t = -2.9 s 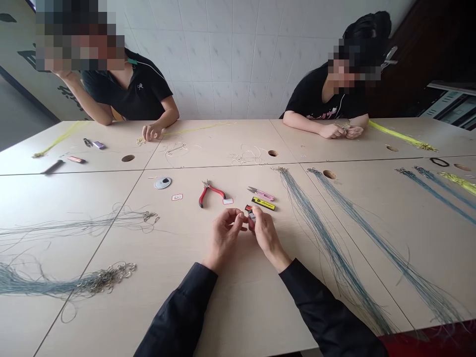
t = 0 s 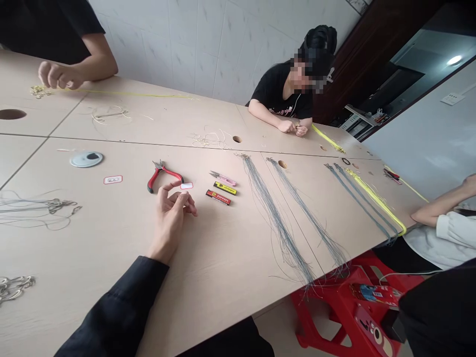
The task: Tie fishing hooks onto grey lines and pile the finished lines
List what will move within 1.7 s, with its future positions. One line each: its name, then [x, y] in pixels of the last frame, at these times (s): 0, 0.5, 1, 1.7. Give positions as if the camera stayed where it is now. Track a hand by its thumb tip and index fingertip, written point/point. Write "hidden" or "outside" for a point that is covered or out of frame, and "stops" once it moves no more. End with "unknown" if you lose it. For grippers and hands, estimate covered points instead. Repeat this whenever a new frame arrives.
grey fishing line with hook: [189, 202] [189, 194] [223, 173] [253, 155]

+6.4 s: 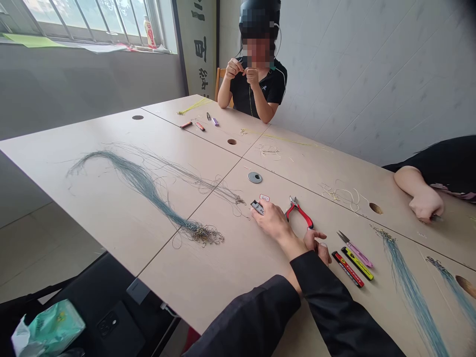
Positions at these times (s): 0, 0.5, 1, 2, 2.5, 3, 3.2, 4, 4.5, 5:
black and silver lighter: [257, 207] [263, 208] [280, 208] [377, 272] [373, 272] [366, 267] [365, 268] [362, 269] [362, 267] [368, 266]
grey fishing line with hook: [248, 216] [252, 214] [268, 209] [350, 256] [349, 257] [346, 253] [344, 255] [343, 258] [345, 255] [346, 254]
right hand: [253, 209]/[254, 212] [259, 211]/[256, 211] [273, 210]/[270, 208] [364, 260]/[353, 256] [361, 261]/[351, 255] [352, 259]/[344, 260] [351, 258]/[345, 263] [350, 258]/[345, 264] [349, 260]/[346, 266] [356, 258]/[345, 256]

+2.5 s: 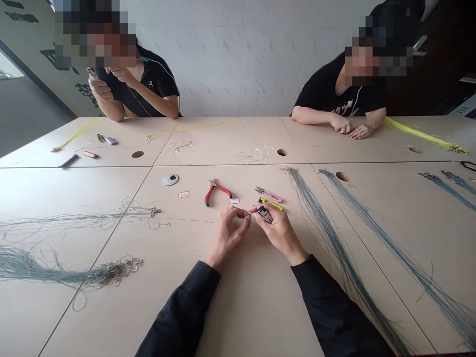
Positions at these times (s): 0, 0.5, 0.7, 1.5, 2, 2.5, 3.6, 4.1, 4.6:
grey fishing line with hook: [250, 213] [248, 210] [249, 213] [250, 215] [250, 212] [249, 211] [251, 210] [384, 222] [381, 197]
right hand: [255, 212]/[251, 211] [250, 214]/[250, 216] [251, 213]/[253, 218] [252, 213]/[253, 218] [251, 215]/[254, 220] [253, 211]/[252, 212] [263, 204]/[262, 209] unknown

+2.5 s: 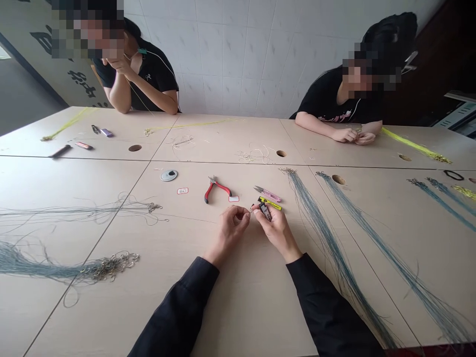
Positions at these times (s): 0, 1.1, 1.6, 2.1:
grey fishing line with hook: [251, 211] [253, 210] [383, 225] [378, 202]
right hand: [255, 211]/[253, 212] [265, 204]/[264, 210] unknown

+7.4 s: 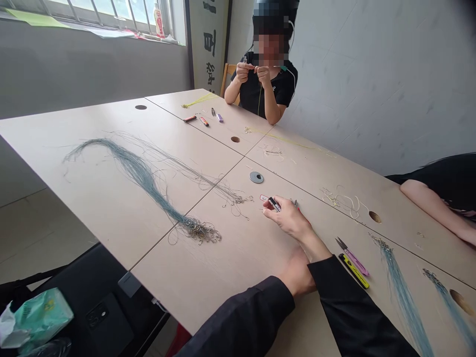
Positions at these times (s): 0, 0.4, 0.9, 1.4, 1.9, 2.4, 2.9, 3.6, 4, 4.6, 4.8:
black and silver lighter: [274, 204] [358, 236] [371, 277] [371, 278] [378, 282] [366, 280] [362, 278] [348, 268] stops
grey fishing line with hook: [260, 208] [330, 231] [345, 262] [349, 266] [349, 263] [344, 265] [344, 262] [343, 258] [347, 262] stops
left hand: [341, 268]/[341, 261] [325, 251]/[328, 259] [337, 261]/[338, 265] [344, 266]/[344, 271] [342, 261]/[336, 264] [343, 263]/[337, 265] [339, 260]/[333, 262] [346, 259]/[339, 261] [354, 264]/[342, 264] [357, 266]/[344, 266] [359, 266]/[345, 267]
right hand: [264, 210]/[265, 208] [336, 230]/[337, 229] [355, 268]/[352, 263] [358, 270]/[355, 263] [364, 268]/[357, 266] [353, 267]/[347, 272] [350, 267]/[347, 274] [358, 261]/[337, 270] [352, 260]/[347, 281] stops

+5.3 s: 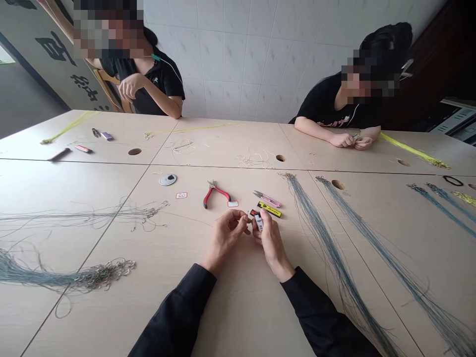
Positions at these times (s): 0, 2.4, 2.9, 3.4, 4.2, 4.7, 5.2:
black and silver lighter: [259, 222] hidden [344, 171] [371, 178] [275, 195] [200, 209] [170, 200]
grey fishing line with hook: [248, 217] [381, 221] [330, 179] [359, 182] hidden hidden hidden
right hand: [260, 208]/[255, 226] outside [336, 174]/[337, 178] [358, 182]/[358, 185] unknown

